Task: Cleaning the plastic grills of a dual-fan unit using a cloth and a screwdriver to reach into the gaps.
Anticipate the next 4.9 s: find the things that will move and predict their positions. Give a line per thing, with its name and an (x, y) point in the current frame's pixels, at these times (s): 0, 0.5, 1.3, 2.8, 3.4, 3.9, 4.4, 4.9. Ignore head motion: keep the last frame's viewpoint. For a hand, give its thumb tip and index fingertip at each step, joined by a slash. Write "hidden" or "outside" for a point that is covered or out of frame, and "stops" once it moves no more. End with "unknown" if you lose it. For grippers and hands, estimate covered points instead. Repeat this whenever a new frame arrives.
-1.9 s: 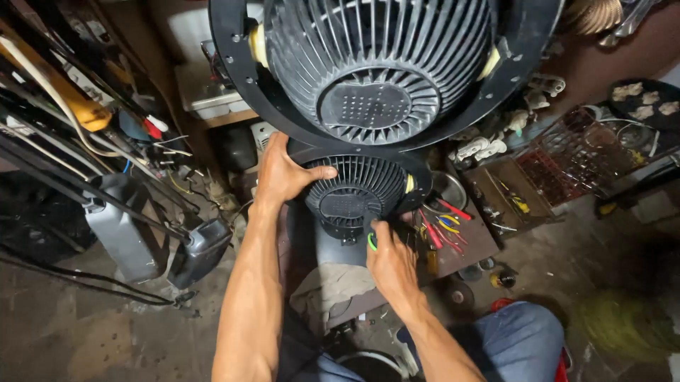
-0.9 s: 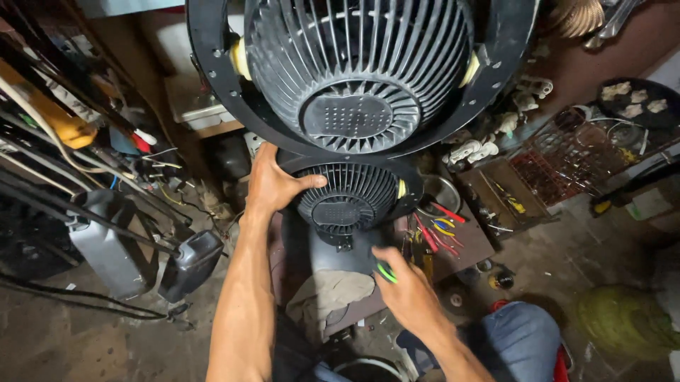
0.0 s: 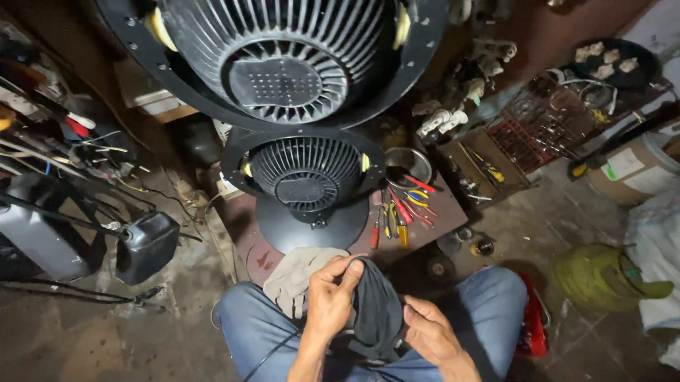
dark gray cloth: (376, 308) (370, 303) (390, 304) (382, 282) (381, 317) (372, 292) (380, 288) (373, 298)
green-handled tool: (384, 311) (402, 348) (441, 289) (428, 254) (400, 233) (411, 253) (424, 276) (416, 288)
left hand: (361, 267)/(368, 260) (358, 264)/(365, 248) (366, 317)/(361, 325) (359, 305)/(359, 285) (388, 290)/(396, 281) (376, 261)/(380, 254) (364, 287)/(378, 255) (369, 296)/(382, 253)
right hand: (405, 311)/(384, 299) (401, 338)/(387, 330) (429, 297)/(432, 282) (407, 269)/(412, 257) (424, 242)/(402, 232) (405, 297)/(400, 306) (412, 283)/(415, 257) (390, 306)/(399, 311)

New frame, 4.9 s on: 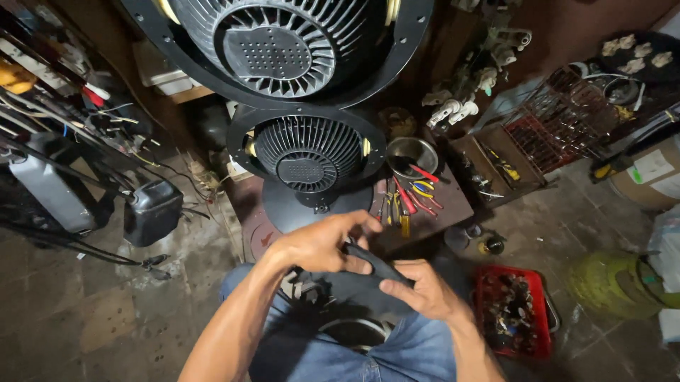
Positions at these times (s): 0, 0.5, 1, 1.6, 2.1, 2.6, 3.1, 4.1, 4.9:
dark gray cloth: (367, 276) (397, 285) (378, 270) (382, 272) (381, 280) (370, 285) (381, 287) (372, 298) (411, 254)
green-handled tool: (412, 272) (406, 283) (399, 293) hidden hidden hidden hidden hidden hidden
left hand: (362, 272)/(378, 233) (384, 274)/(397, 267) (364, 262)/(382, 265) (382, 287)/(387, 277) (372, 286)/(384, 282) (371, 286)/(366, 281) (372, 282)/(380, 277) (359, 273)/(365, 279) (378, 265)/(392, 264)
right hand: (384, 286)/(393, 292) (410, 281)/(401, 268) (383, 283)/(385, 266) (391, 290)/(385, 287) (393, 277)/(387, 276) (379, 290)/(379, 273) (397, 301)/(378, 295) (385, 286)/(371, 283) (406, 260)/(412, 244)

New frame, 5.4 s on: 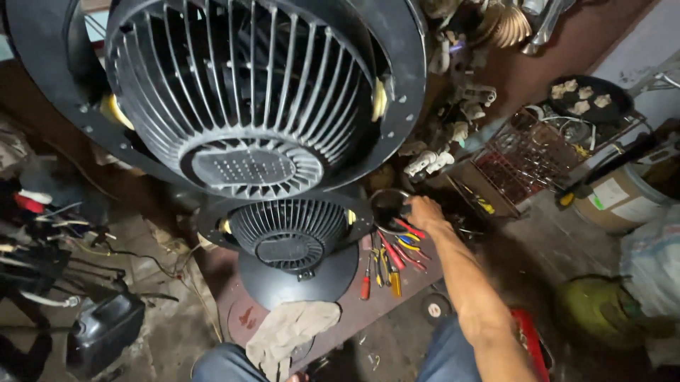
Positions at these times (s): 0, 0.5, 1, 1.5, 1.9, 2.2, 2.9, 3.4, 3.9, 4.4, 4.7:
dark gray cloth: (404, 210) (412, 216) (396, 294) (318, 285) (297, 266) (290, 252) (288, 280) (280, 269) (293, 300) (274, 301) (284, 315)
green-handled tool: hidden hidden (396, 321) hidden hidden hidden hidden hidden hidden (284, 300) (293, 318)
right hand: (409, 216)/(407, 208) (418, 224)/(413, 210) (394, 297)/(398, 271) (309, 298)/(322, 273) (295, 282)/(302, 256) (293, 279)/(292, 252) (290, 302)/(285, 273) (283, 284)/(279, 257) (285, 313)/(295, 293) (281, 286)/(281, 286) (293, 298)/(292, 300)

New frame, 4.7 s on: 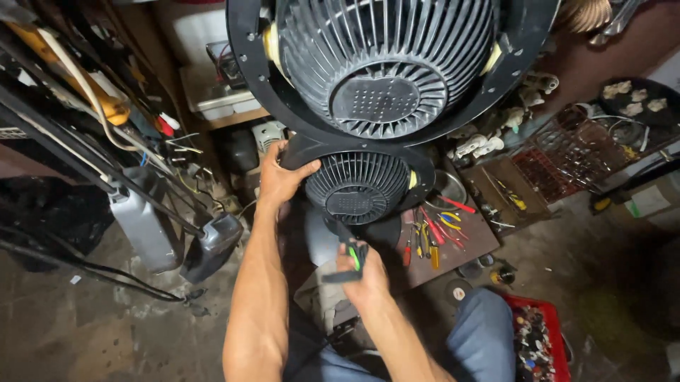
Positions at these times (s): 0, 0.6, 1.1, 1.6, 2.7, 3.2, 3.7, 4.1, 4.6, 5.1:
dark gray cloth: (346, 253) (348, 245) (334, 241) (334, 246) (343, 264) (431, 253) (436, 190) (426, 206) (411, 181) (422, 184)
green-handled tool: (354, 256) (351, 244) (336, 240) (335, 247) (345, 268) (416, 264) hidden hidden hidden hidden
left hand: (320, 159)/(294, 142) (319, 164)/(293, 146) (319, 164)/(294, 147) (315, 166)/(290, 150) (314, 171)/(296, 148) (315, 176)/(303, 143) (325, 163)/(300, 146) (326, 161)/(303, 146) (324, 172)/(306, 149) (325, 178)/(307, 153)
right hand: (355, 240)/(355, 240) (356, 229)/(355, 233) (346, 226)/(343, 232) (346, 233)/(342, 239) (351, 252)/(347, 257) (424, 251)/(435, 232) (434, 180)/(447, 178) (420, 215)/(423, 198) (418, 199)/(409, 185) (429, 196)/(419, 180)

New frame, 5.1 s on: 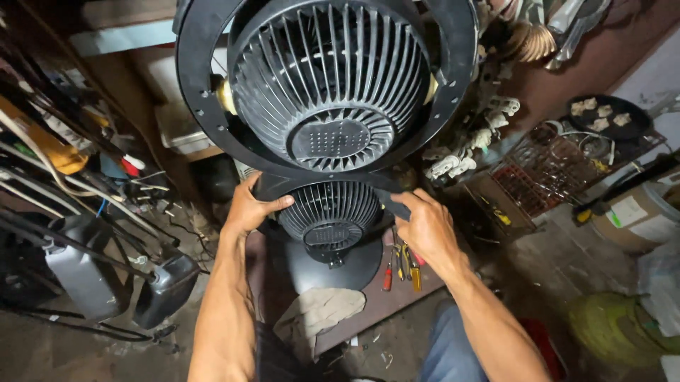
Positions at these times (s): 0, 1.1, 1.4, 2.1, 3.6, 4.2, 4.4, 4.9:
dark gray cloth: (393, 205) (388, 200) (373, 193) (380, 205) (364, 214) (325, 219) (318, 215) (330, 216)
green-handled tool: hidden hidden hidden hidden (358, 247) (339, 214) (331, 211) (343, 212)
left hand: (297, 203)/(279, 178) (299, 201)/(280, 176) (298, 199)/(279, 175) (299, 199)/(280, 175) (286, 162)/(177, 96) (277, 149)/(236, 100) (280, 143)/(241, 108) (278, 139)/(250, 126)
right hand: (401, 217)/(390, 201) (391, 215)/(384, 197) (375, 206)/(371, 190) (380, 223)/(375, 204) (355, 216)/(362, 191) (335, 188)/(326, 192) (333, 182)/(324, 186) (337, 188)/(330, 195)

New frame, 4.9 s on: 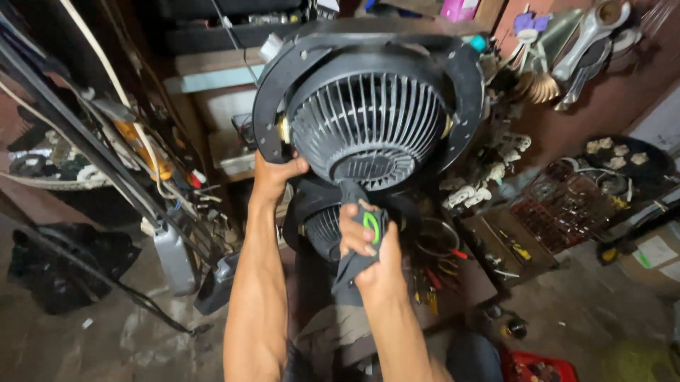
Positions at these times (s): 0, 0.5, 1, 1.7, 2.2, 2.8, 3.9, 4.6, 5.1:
dark gray cloth: (359, 228) (367, 229) (352, 208) (347, 212) (384, 224) (353, 213) (370, 178) (372, 194) (353, 180)
left hand: (317, 161)/(293, 150) (292, 146)/(293, 132) (292, 142)/(289, 137) (292, 141)/(288, 135) (293, 149)/(296, 127) (291, 153)/(293, 132) (302, 149)/(298, 138) (298, 151)/(293, 138) (295, 151)/(291, 138)
right hand: (366, 204)/(359, 210) (366, 240)/(364, 218) (353, 222)/(353, 199) (351, 246)/(353, 206) (377, 253)/(385, 229) (371, 231)/(364, 216) (409, 184)/(384, 165) (411, 204)/(378, 181) (378, 197)/(366, 175)

